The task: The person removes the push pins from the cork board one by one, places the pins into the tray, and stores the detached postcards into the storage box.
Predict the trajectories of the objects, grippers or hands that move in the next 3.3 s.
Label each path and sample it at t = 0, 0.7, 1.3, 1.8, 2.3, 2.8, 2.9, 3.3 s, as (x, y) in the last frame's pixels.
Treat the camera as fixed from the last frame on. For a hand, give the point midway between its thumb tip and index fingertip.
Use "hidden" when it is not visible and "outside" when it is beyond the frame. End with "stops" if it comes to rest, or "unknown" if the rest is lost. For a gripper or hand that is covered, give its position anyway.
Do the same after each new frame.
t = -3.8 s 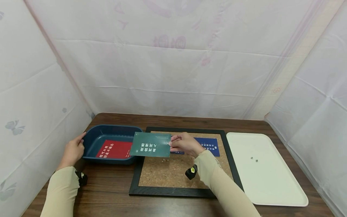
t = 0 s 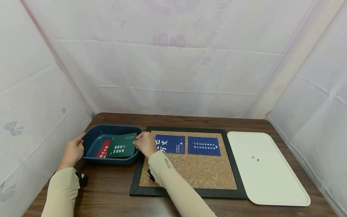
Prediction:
left hand: (77, 136) (77, 136) (77, 136) (77, 136) (78, 136) (80, 136) (81, 135) (84, 133)
right hand: (129, 141) (130, 142) (130, 140) (130, 141) (131, 141) (132, 141) (133, 141) (136, 141)

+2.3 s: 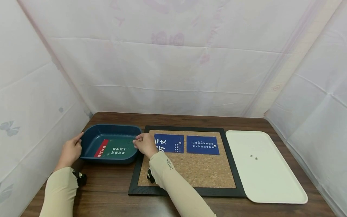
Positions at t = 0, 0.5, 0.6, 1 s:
left hand: (75, 136) (77, 135) (79, 135) (82, 133)

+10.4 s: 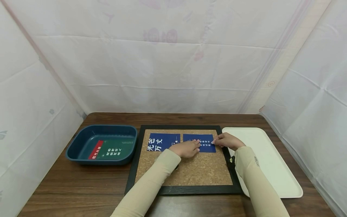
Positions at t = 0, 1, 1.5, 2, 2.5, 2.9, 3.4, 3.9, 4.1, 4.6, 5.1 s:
small metallic push pin: (212, 143) (216, 144) (221, 145) (228, 146) (235, 147) (239, 148) (242, 149) stops
right hand: (210, 144) (214, 145) (220, 146) (226, 147) (232, 148) (237, 150) (241, 151) stops

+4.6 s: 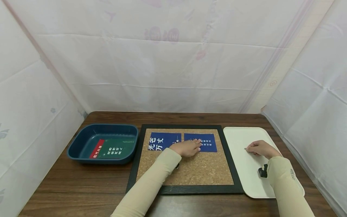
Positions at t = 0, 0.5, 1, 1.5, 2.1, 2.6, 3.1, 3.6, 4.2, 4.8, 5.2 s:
right hand: (244, 151) (245, 150) (242, 145) (236, 141) (227, 137) (220, 136) (215, 137) (213, 137) (213, 137) (210, 137) (208, 139)

